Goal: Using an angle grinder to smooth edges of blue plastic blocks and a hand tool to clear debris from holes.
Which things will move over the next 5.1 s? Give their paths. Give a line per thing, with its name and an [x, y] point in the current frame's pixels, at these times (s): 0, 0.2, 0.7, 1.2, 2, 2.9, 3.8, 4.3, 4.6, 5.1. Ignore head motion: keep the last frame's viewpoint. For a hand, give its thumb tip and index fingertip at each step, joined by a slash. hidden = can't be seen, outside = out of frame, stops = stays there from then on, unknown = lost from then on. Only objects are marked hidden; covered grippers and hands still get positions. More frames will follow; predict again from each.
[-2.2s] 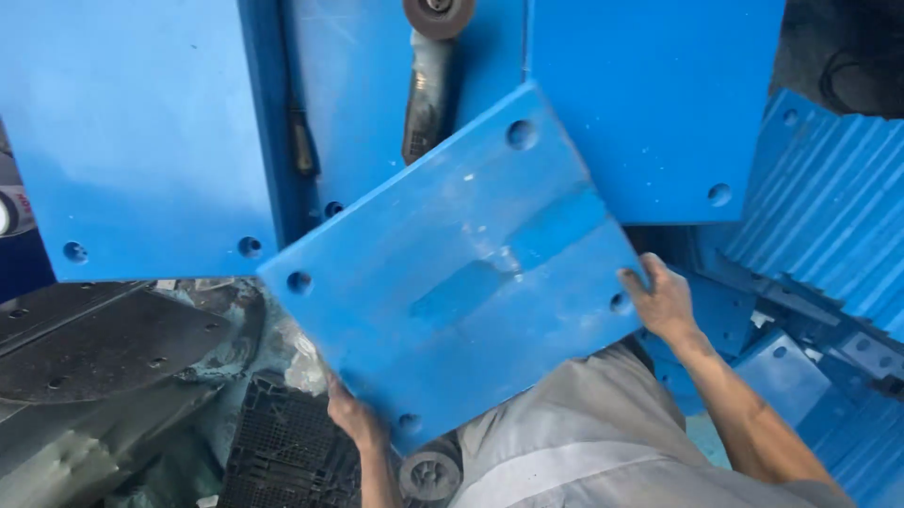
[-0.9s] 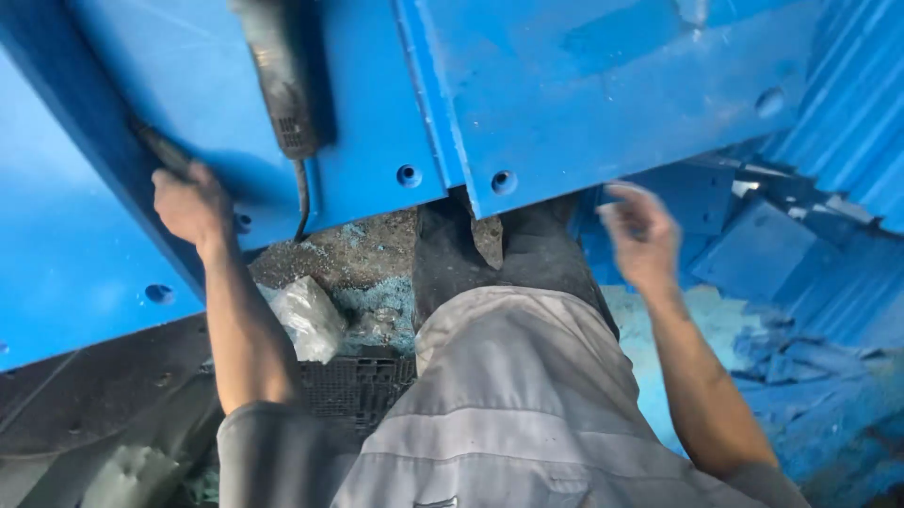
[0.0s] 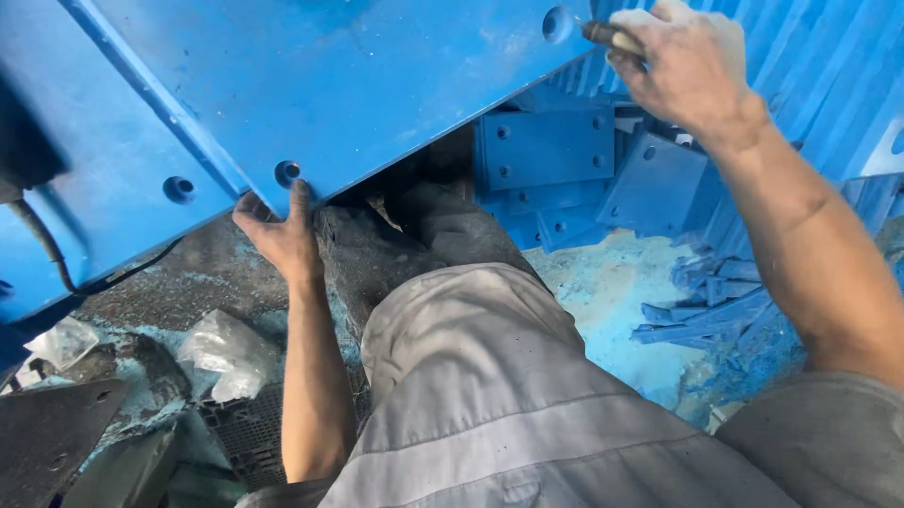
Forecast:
blue plastic block with four holes: [367, 35] [373, 52] [379, 80] [373, 74] [357, 78] [364, 2] [405, 90] [399, 114] [388, 123] [381, 106]
small hand deburring tool: [610, 37] [598, 40] [597, 36] [597, 32] hidden [626, 53] outside outside [588, 1] outside
left hand: [297, 184]/[254, 188] [306, 182]/[255, 190] [299, 187]/[255, 189] [292, 180]/[255, 186] [292, 181]/[232, 173] [283, 180]/[232, 182] [509, 134]/[488, 99] [524, 128]/[483, 102] [530, 125]/[479, 96] [520, 122]/[472, 93]

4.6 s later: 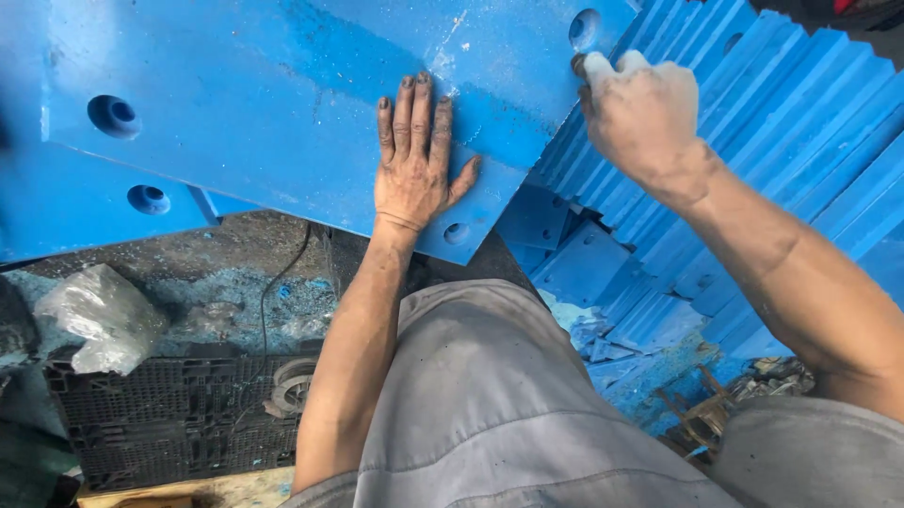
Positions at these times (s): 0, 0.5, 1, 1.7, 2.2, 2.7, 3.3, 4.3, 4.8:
blue plastic block with four holes: [318, 63] [312, 37] [380, 1] outside outside outside outside outside outside
small hand deburring tool: [590, 69] [626, 39] hidden hidden outside outside outside outside outside
left hand: [478, 156]/[440, 96] [470, 148]/[436, 90] outside outside outside outside [414, 115]/[402, 47] [428, 99]/[431, 51] [454, 123]/[453, 69]
right hand: [586, 82]/[600, 75] [620, 25]/[640, 15] unknown

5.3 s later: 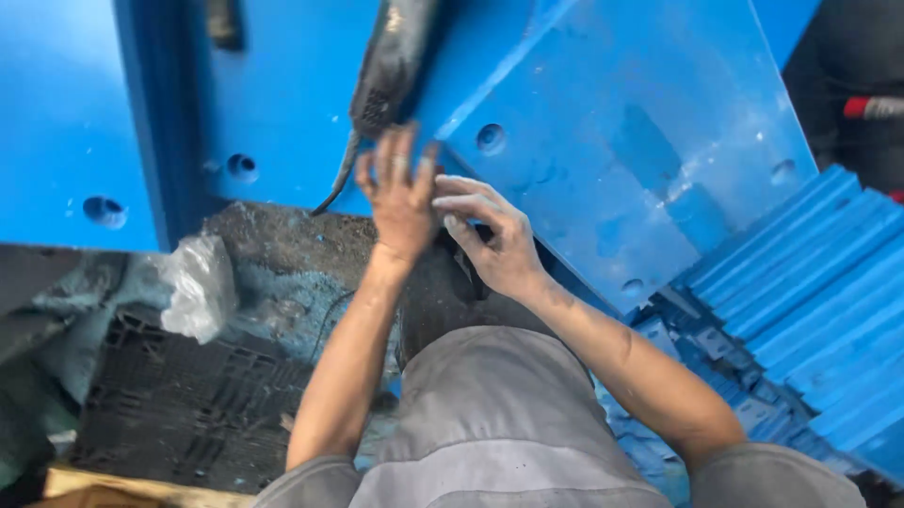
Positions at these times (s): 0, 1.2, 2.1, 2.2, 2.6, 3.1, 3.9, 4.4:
blue plastic block with four holes: [636, 127] [636, 127] [632, 118] [619, 116] [660, 104] [654, 102] [608, 104] [493, 63]
corded angle grinder: [395, 49] [689, 364] [614, 337] [618, 333] [701, 245] [677, 277] [703, 345] [705, 331]
left hand: [440, 171]/[422, 138] [593, 411]/[621, 370] [686, 128]/[714, 93] [677, 123]/[702, 83] [697, 145]/[719, 106] [691, 132]/[712, 97] [617, 290]/[588, 277] [446, 186]/[402, 177]
right hand: [447, 217]/[441, 200] [705, 372]/[690, 350] [602, 358]/[617, 330] [608, 352]/[619, 326] [711, 251]/[709, 232] [687, 284]/[682, 262] [691, 352]/[687, 330] [694, 340]/[685, 318]

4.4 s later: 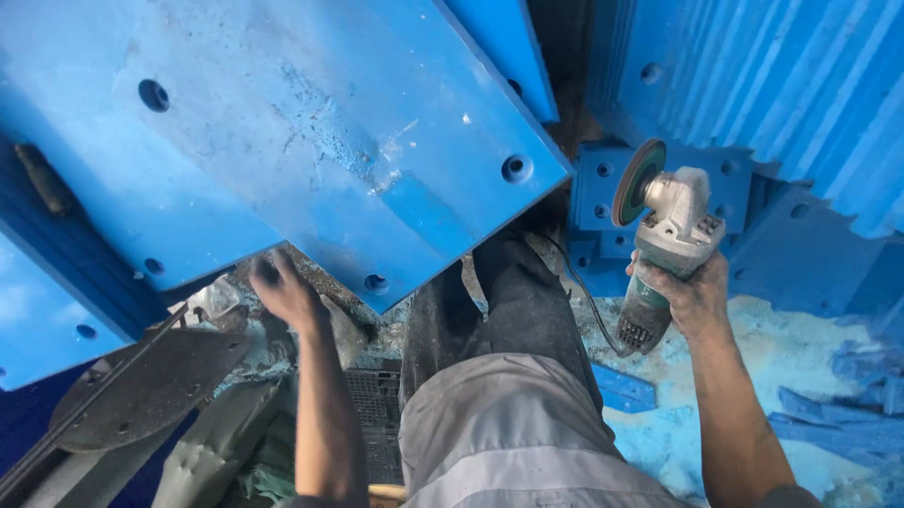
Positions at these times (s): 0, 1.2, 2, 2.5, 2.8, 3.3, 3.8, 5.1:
blue plastic block with four holes: [325, 113] [415, 31] [394, 73] [396, 76] [415, 69] [431, 66] [403, 35] [398, 29]
corded angle grinder: [667, 254] [718, 53] [486, 345] [609, 296] [571, 318] [590, 327] [568, 349] [565, 357]
left hand: [284, 251]/[267, 259] outside outside [326, 112]/[256, 72] [490, 38]/outside [512, 11]/outside outside outside
right hand: [645, 276]/[652, 241] [706, 43]/[710, 27] [477, 378]/[492, 335] [596, 314]/[593, 271] [565, 332]/[561, 294] [583, 345]/[572, 317] [563, 374]/[552, 347] [560, 383]/[554, 346]

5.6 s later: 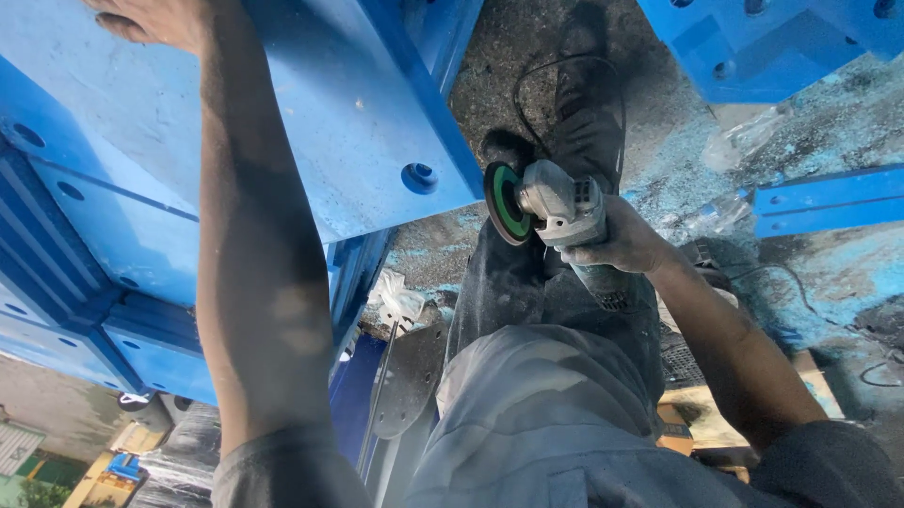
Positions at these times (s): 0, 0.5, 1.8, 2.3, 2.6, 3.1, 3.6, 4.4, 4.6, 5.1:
blue plastic block with four holes: [247, 71] hidden [201, 25] [192, 22] [194, 22] [184, 22] [219, 61] [301, 10] [295, 56] [259, 98]
corded angle grinder: [573, 226] [574, 209] outside outside outside [532, 119] [643, 136] [725, 129] [682, 130] [635, 176]
right hand: [573, 259]/[560, 226] [574, 246]/[561, 214] outside outside outside [538, 140]/[520, 125] [637, 155]/[619, 129] [726, 136]/[709, 102] [671, 147]/[655, 98] [622, 204]/[617, 166]

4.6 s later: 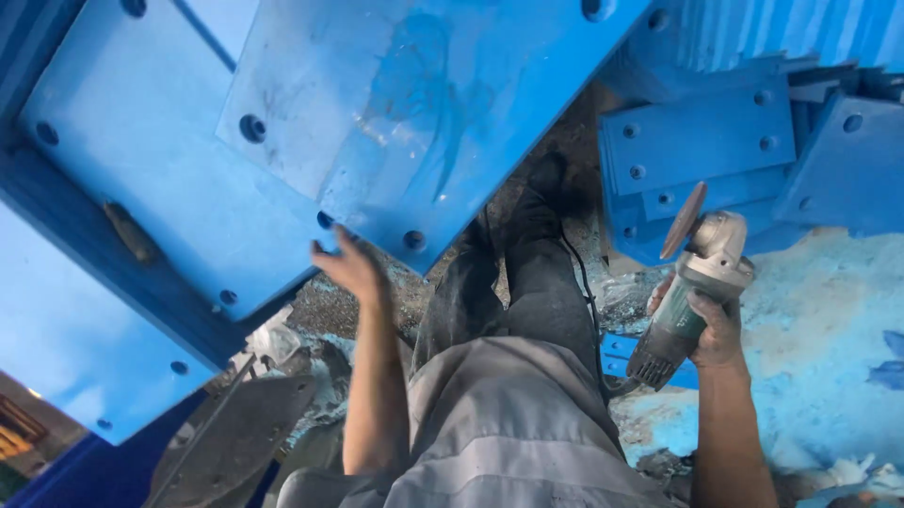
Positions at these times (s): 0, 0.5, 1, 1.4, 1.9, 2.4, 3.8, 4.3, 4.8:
blue plastic block with four holes: [431, 78] [354, 76] [345, 83] [340, 69] [347, 72] [359, 63] [380, 64] [388, 56] [390, 60]
corded angle grinder: [695, 296] [646, 311] [580, 279] [586, 170] [620, 93] [579, 317] [576, 77] [573, 64] [590, 41]
left hand: [337, 227]/[321, 234] [227, 47]/[189, 48] [278, 49]/[231, 26] [296, 47]/[244, 22] [301, 56]/[251, 33] [283, 39]/[236, 12] [403, 22]/outside [405, 29]/outside [398, 33]/outside
right hand: [691, 303]/[680, 270] [637, 325]/[629, 299] [560, 312]/[598, 274] [556, 199]/[594, 148] [584, 103]/[604, 78] [566, 336]/[569, 304] [579, 74]/[555, 61] [574, 74]/[554, 56] [587, 12]/[562, 16]

